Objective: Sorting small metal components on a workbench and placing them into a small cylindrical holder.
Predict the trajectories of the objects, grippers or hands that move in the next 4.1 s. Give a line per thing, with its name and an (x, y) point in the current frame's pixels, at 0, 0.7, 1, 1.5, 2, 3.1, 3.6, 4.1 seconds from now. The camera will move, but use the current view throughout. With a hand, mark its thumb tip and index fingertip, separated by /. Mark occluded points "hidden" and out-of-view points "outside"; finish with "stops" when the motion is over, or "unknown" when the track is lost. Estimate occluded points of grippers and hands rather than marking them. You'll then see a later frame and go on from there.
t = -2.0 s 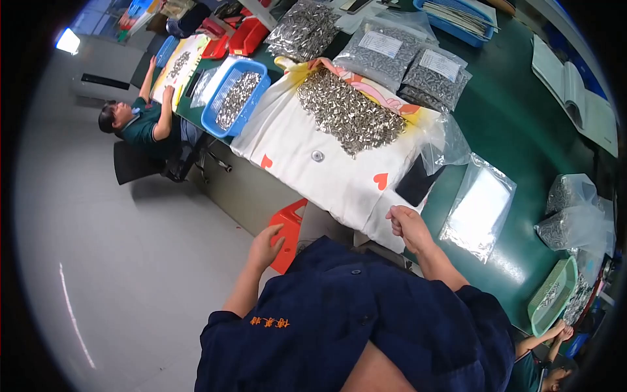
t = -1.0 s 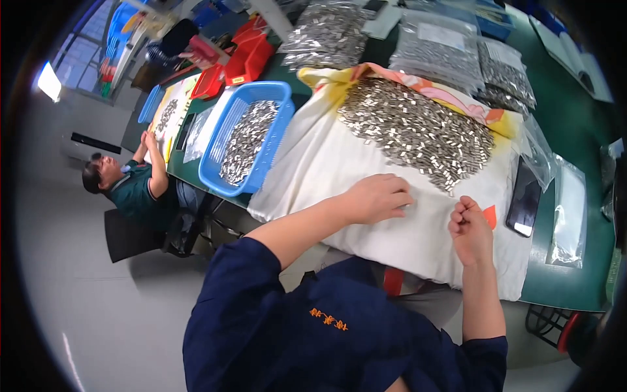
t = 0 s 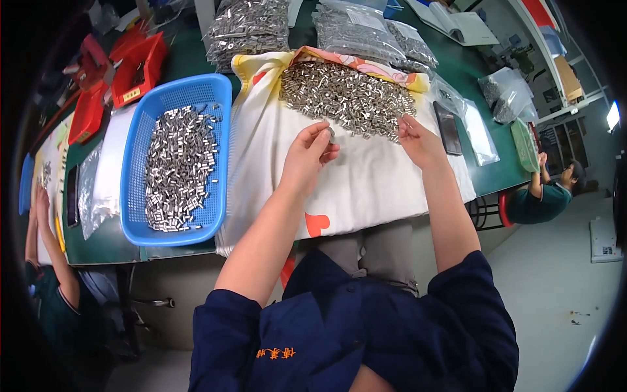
round metal ring gauge: (330, 136) (316, 145) (315, 136) (324, 133) (335, 141) (339, 146) (337, 148) (333, 158)
left hand: (326, 133)/(327, 125) (312, 151)/(311, 135) (315, 143)/(312, 127) (325, 144)/(325, 128) (334, 149)/(331, 131) (340, 154)/(338, 138) (337, 159)/(337, 140) (334, 169)/(335, 150)
right hand: (407, 123)/(403, 113) (333, 132)/(329, 131) (334, 126)/(328, 129) (350, 120)/(343, 116) (346, 142)/(343, 137) (349, 142)/(348, 138) (365, 125)/(363, 121) (353, 136)/(349, 135)

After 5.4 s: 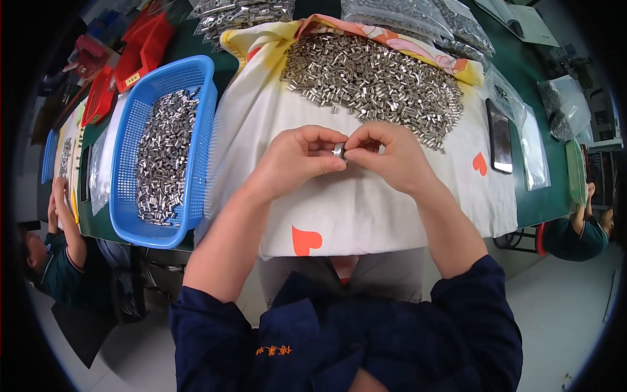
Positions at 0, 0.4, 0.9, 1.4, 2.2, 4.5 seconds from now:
round metal ring gauge: (339, 151) (339, 164) (339, 158) (341, 152) (345, 156) (336, 142)
small metal sleeve: (346, 151) (337, 173) (327, 202) stops
small metal sleeve: hidden hidden hidden (348, 152) (352, 154) (340, 194)
left hand: (342, 163)/(343, 141) (337, 177)/(342, 153) (339, 171)/(343, 147) (341, 166)/(345, 143) (344, 169)/(347, 147) (337, 154)/(338, 131)
right hand: (353, 156)/(352, 150) (393, 132)/(389, 129) (383, 135)/(379, 130) (359, 159)/(357, 153) (360, 155)/(358, 147) (352, 148)/(350, 143)

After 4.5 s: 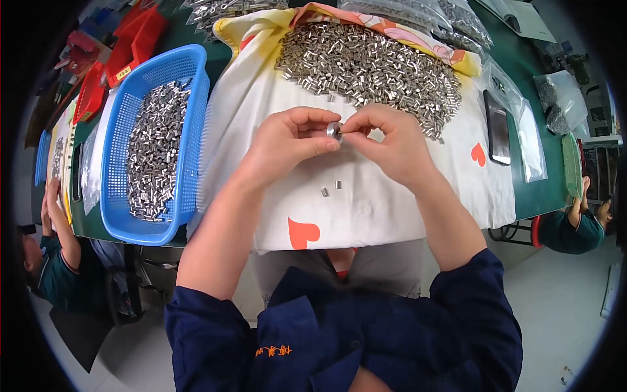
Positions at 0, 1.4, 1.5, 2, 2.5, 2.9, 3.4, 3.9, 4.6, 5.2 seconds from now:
round metal ring gauge: (334, 130) (336, 139) (337, 134) (333, 133) (342, 153) (339, 145) (340, 136) (338, 140) (336, 141) (336, 132)
small metal sleeve: (342, 130) (293, 178) stops
small metal sleeve: hidden (356, 121) (345, 133) (339, 134) (303, 187) stops
small metal sleeve: hidden hidden hidden hidden hidden hidden (348, 136) (346, 140) (309, 197) (309, 197)
left hand: (335, 143)/(336, 120) (335, 153)/(339, 128) (336, 144)/(338, 121) (334, 146)/(334, 123) (341, 166)/(346, 143) (339, 159)/(344, 137) (339, 148)/(341, 124) (341, 154)/(343, 133) (335, 158)/(340, 131) (339, 144)/(337, 124)
right hand: (351, 137)/(348, 131) (361, 125)/(360, 117) (355, 137)/(351, 130) (351, 138)/(350, 132) (383, 113)/(382, 107) (382, 121)/(381, 122) (357, 141)/(353, 135) (355, 145)/(354, 138) (370, 121)/(368, 120) (353, 139)/(353, 136)

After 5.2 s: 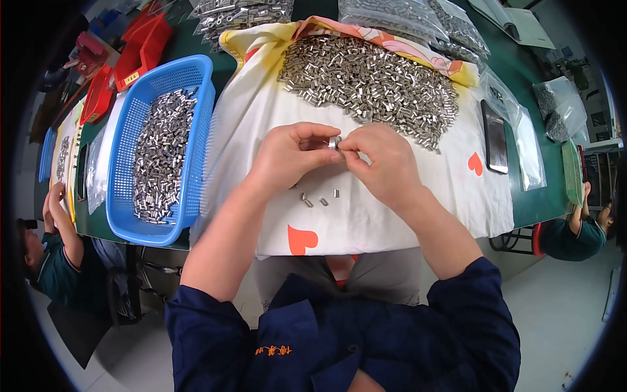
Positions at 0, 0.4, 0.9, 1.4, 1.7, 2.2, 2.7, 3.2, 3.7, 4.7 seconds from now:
round metal ring gauge: (334, 143) (334, 147) (337, 161) (335, 151) (336, 148) (336, 149) (337, 160) (335, 147) stops
small metal sleeve: (340, 144) (340, 148) (313, 205) stops
small metal sleeve: hidden hidden hidden hidden hidden hidden hidden (343, 146) (340, 147) (330, 182)
left hand: (337, 155)/(336, 135) (336, 160)/(336, 138) (337, 174)/(342, 153) (335, 163)/(338, 140) (336, 160)/(338, 137) (338, 162)/(338, 140) (338, 173)/(343, 151) (337, 158)/(339, 136) stops
right hand: (350, 150)/(350, 147) (351, 152)/(352, 148) (385, 126)/(387, 125) (365, 139)/(364, 136) (352, 154)/(350, 146) (352, 156)/(353, 152) (372, 124)/(372, 121) (354, 151)/(352, 146) (352, 155)/(351, 150) (358, 141)/(355, 135)

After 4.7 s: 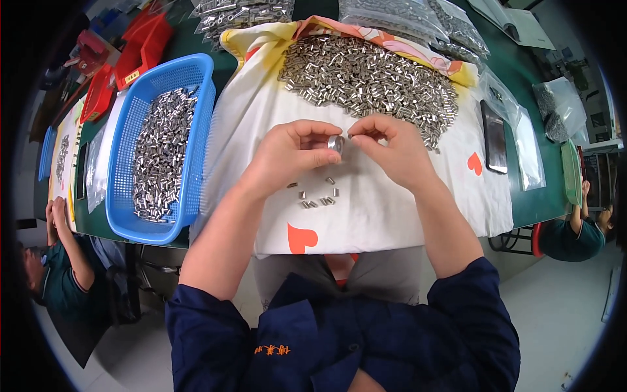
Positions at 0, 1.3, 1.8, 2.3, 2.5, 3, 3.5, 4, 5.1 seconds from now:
round metal ring gauge: (336, 144) (339, 156) (336, 146) (335, 144) (336, 148) (339, 160) (336, 158) (333, 145) (342, 160)
left hand: (335, 156)/(338, 134) (340, 169)/(344, 149) (336, 160)/(338, 138) (337, 157)/(336, 136) (337, 162)/(337, 140) (332, 175)/(338, 151) (334, 171)/(340, 149) (333, 156)/(336, 133) (341, 174)/(346, 152)
right hand: (359, 140)/(356, 134) (375, 118)/(376, 114) (358, 142)/(355, 137) (347, 151)/(347, 145) (353, 154)/(352, 148) (381, 119)/(382, 117) (373, 125)/(370, 121) (351, 151)/(347, 144) (365, 118)/(366, 113)

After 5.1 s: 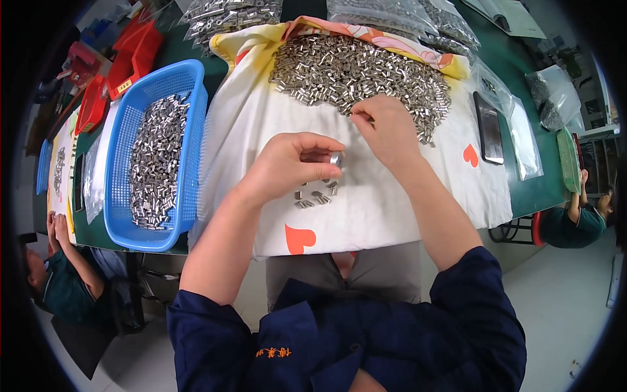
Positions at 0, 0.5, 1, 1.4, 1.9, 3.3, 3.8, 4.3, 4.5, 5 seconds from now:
round metal ring gauge: (336, 160) (329, 142) (324, 144) (331, 161) (328, 149) (337, 159) (325, 141) (322, 140) (325, 146) (329, 151)
left hand: (336, 174)/(340, 152) (330, 155)/(330, 131) (326, 157)/(324, 135) (331, 173)/(334, 150) (329, 162)/(330, 140) (334, 175)/(340, 154) (325, 153)/(327, 129) (324, 151)/(323, 131) (328, 158)/(328, 136) (330, 165)/(332, 144)
right hand: (358, 116)/(358, 111) (351, 138)/(348, 134) (343, 147)/(343, 141) (368, 124)/(368, 119) (357, 140)/(354, 136) (351, 120)/(350, 114) (343, 144)/(339, 138) (340, 147)/(341, 140) (340, 149)/(338, 141) (357, 123)/(361, 120)

